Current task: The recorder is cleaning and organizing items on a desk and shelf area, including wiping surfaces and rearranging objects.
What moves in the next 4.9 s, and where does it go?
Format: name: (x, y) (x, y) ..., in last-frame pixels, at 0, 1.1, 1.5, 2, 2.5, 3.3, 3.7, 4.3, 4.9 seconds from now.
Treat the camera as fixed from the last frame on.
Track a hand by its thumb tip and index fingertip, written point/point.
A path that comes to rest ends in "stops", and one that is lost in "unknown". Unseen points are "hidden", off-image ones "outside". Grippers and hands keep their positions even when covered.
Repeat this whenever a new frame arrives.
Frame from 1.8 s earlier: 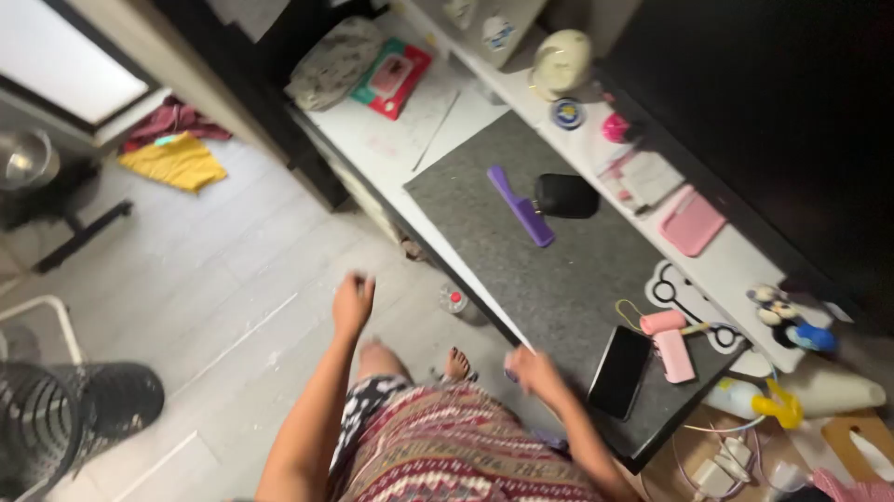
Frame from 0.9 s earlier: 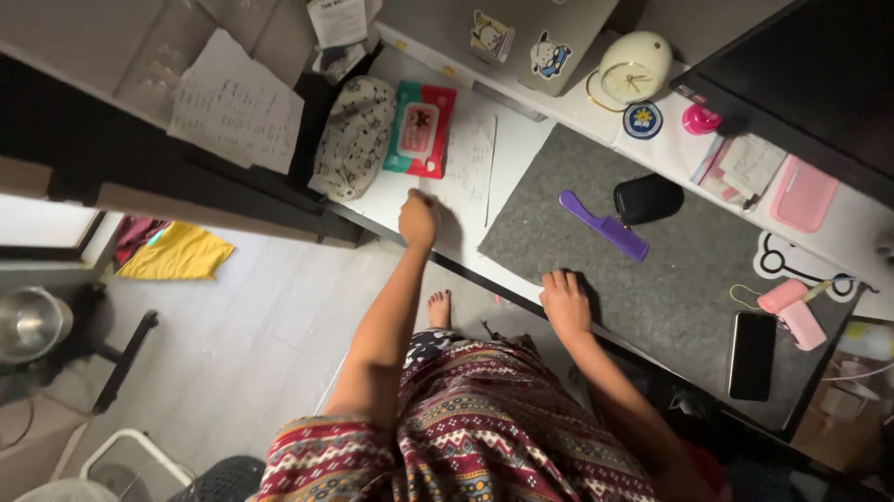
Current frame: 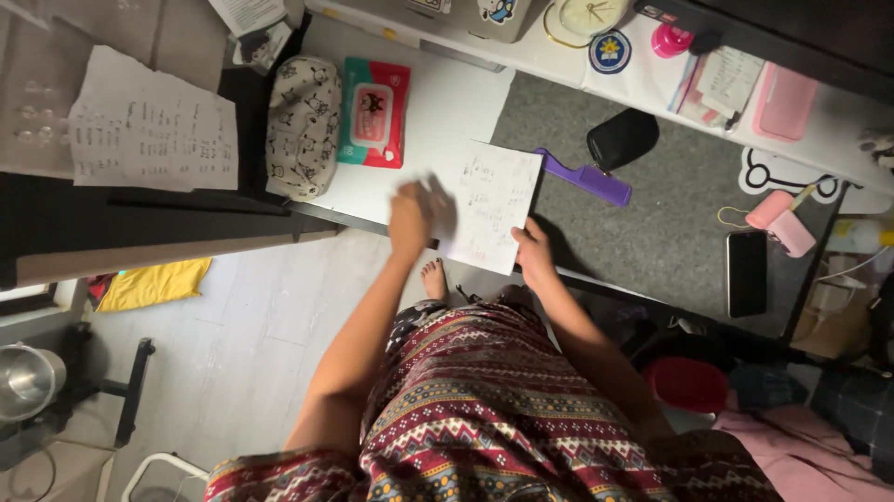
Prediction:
handwritten white paper sheet: (490, 205) (545, 187) stops
red and teal wet wipes pack: (373, 113) (457, 205) (449, 205) (453, 201) (456, 195) (457, 201) (452, 210) (447, 208) (513, 194)
white wet wipe: hidden hidden hidden hidden hidden (453, 201) (322, 235) (330, 249) (382, 219)
left hand: (432, 201)/(418, 189) (443, 225)/(449, 211) (443, 236)/(426, 219) (436, 225)/(427, 209) (463, 215)/(467, 207) (441, 206)/(436, 207) (286, 220)/(298, 216) (329, 243)/(336, 249) (366, 193)/(366, 195)
right hand: (512, 227)/(509, 213) (469, 219)/(478, 198) (440, 213)/(467, 197) (502, 187)/(504, 196) (499, 190)/(509, 193) (495, 193)/(500, 191) (471, 206)/(484, 207) (433, 231)/(457, 191) (542, 199)/(546, 197)

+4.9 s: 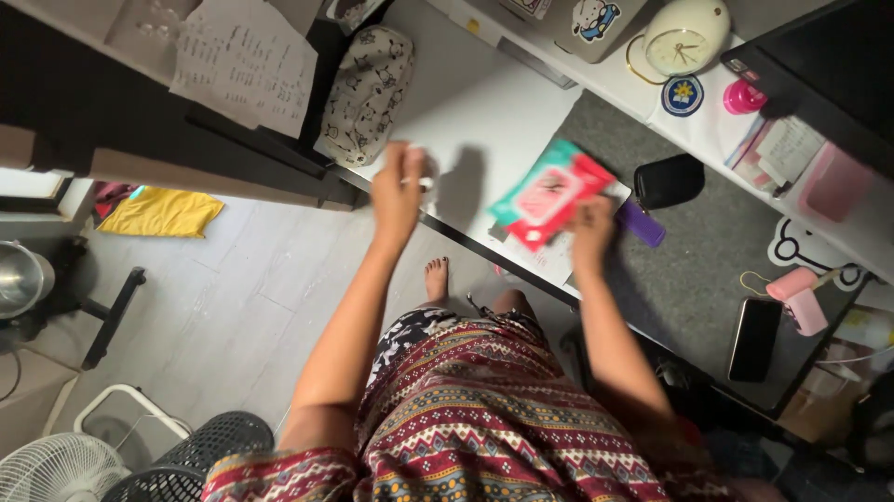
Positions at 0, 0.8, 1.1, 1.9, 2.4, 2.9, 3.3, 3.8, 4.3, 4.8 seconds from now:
red and teal wet wipes pack: (550, 194) (606, 182) stops
cream patterned pencil pouch: (366, 95) (481, 139) (626, 214) (677, 205) (681, 198) (678, 209) (672, 211) (673, 208) (677, 202) (679, 203)
white wet wipe: (423, 181) (456, 145) (467, 132) hidden hidden (565, 66) (500, 141) (531, 86) (336, 87) (346, 104)
left hand: (417, 150)/(415, 153) (467, 181)/(430, 153) (516, 176)/(508, 167) (438, 7)/outside (454, 57)/(449, 19) (576, 119)/(566, 79) (510, 197)/(512, 161) (561, 149)/(546, 106) (392, 121)/(346, 94) (389, 146)/(363, 111)
right hand: (579, 204)/(584, 202) (541, 206)/(540, 189) (635, 222)/(650, 205) (694, 206)/(711, 197) (697, 190)/(714, 178) (696, 204)/(712, 191) (679, 215)/(695, 208) (690, 218)/(699, 206) stops

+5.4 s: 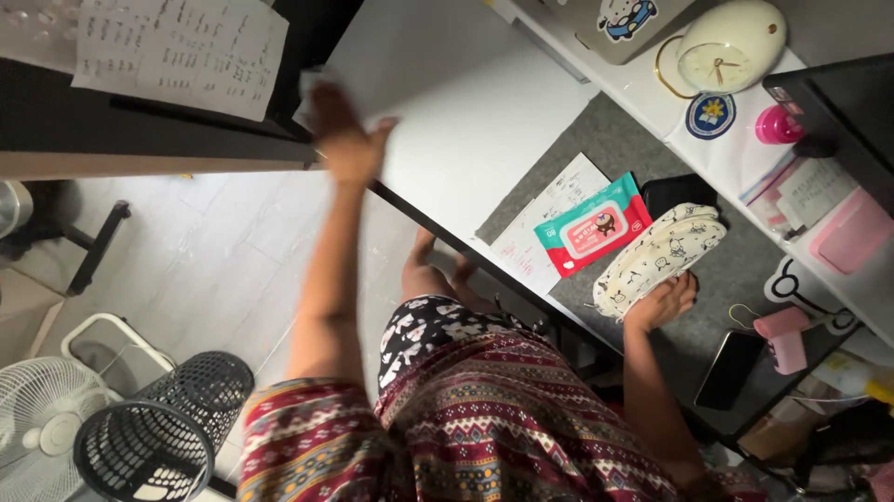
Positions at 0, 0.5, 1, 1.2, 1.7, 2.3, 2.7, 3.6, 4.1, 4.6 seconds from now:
cream patterned pencil pouch: (658, 259) (653, 256) (652, 254) (655, 252) (659, 255) (651, 256) (657, 261) (678, 288) stops
white wet wipe: (316, 89) (336, 68) hidden hidden hidden (339, 168) (310, 94) (528, 142) (561, 92) (596, 167)
left hand: (402, 147)/(370, 101) (411, 117)/(366, 73) (526, 110)/(510, 56) (465, 56)/(436, 1) (409, 42)/outside (416, 193)/(359, 168) (393, 102)/(332, 80) (529, 169)/(533, 123) (559, 114)/(559, 70) (585, 225)/(593, 181)
right hand: (672, 277)/(684, 263) (665, 272)/(678, 259) (657, 268)/(667, 263) (654, 268)/(670, 259) (670, 271)/(685, 263) (649, 270)/(666, 262) (666, 277)/(682, 261) (509, 262)/(535, 227) (517, 248)/(519, 238) (689, 288)/(703, 264)

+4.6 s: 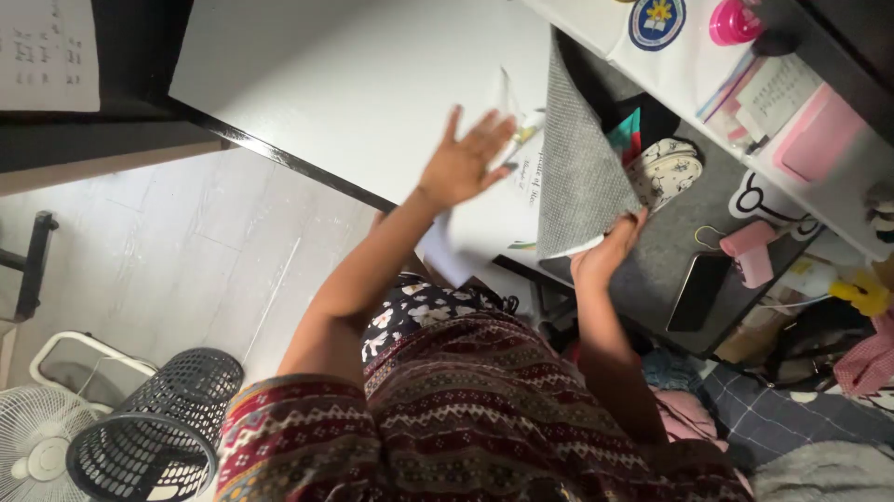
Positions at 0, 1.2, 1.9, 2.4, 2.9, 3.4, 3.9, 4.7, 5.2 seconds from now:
white wet wipe: (511, 109) (414, 59) (458, 164) (282, 173) (325, 176) (432, 281) (379, 489) (259, 463) (36, 498)
gray felt desk mat: (643, 230) (639, 219) (622, 228) (624, 252) stops
printed certificate sheet: (510, 202) (508, 189) (469, 218) hidden hidden hidden hidden hidden hidden
left hand: (512, 172)/(513, 125) (530, 149)/(506, 123) (438, 218)/(446, 182) (321, 212)/(300, 186) (335, 211)/(322, 184) (404, 277)/(433, 286) outside/(335, 445) (225, 448)/(247, 441) (14, 456)/(42, 452)
right hand: (624, 215)/(635, 188) (626, 213)/(629, 201) (539, 203)/(548, 186) (427, 282)/(426, 230) (472, 277)/(473, 248) (507, 275)/(488, 251) (413, 459)/(402, 435) (226, 433)/(246, 417) outside

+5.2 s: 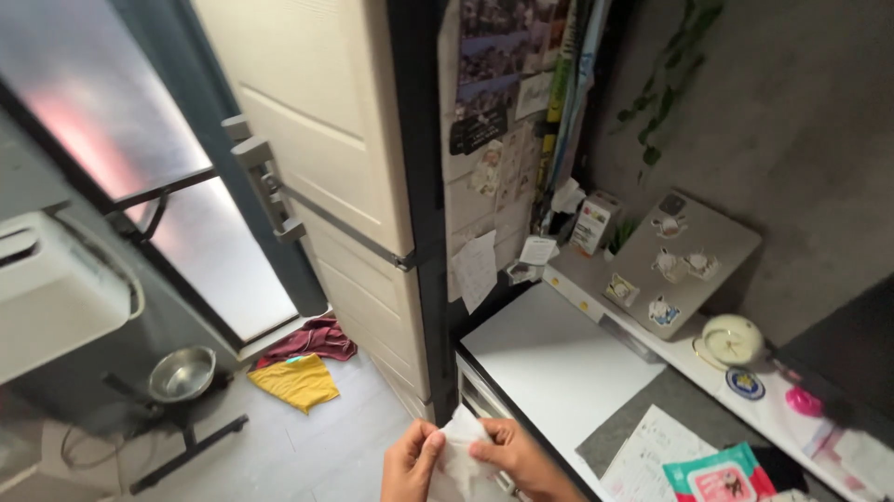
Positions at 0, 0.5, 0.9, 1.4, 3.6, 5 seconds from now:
white wet wipe: (461, 453) (560, 389) (575, 357) stops
bunch of lanyards with ID cards: (559, 146) (559, 146) (559, 146) (566, 116) (665, 229) (577, 296)
left hand: (437, 433)/(441, 444) (479, 308)/(469, 300) outside outside unknown
right hand: (470, 451)/(455, 441) (571, 356)/(570, 352) (586, 225)/(593, 208) (573, 4)/outside (688, 198)/(698, 183) (560, 105)/(560, 103)

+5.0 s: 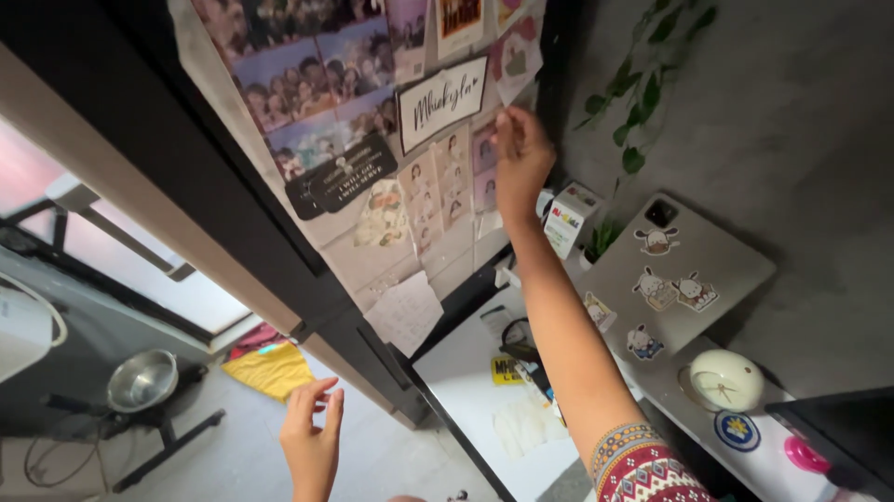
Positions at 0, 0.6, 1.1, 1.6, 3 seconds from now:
white paper receipt: hidden hidden (512, 209) (483, 252) (477, 251)
left hand: (339, 390)/(331, 381) (382, 378)/(375, 367) (335, 434)/(328, 424) (345, 431)/(339, 418) (354, 339)/(346, 339)
right hand: (502, 114)/(505, 109) (496, 132)/(498, 128) (528, 205)/(527, 180) (503, 225)/(504, 222) (422, 309)/(424, 305)

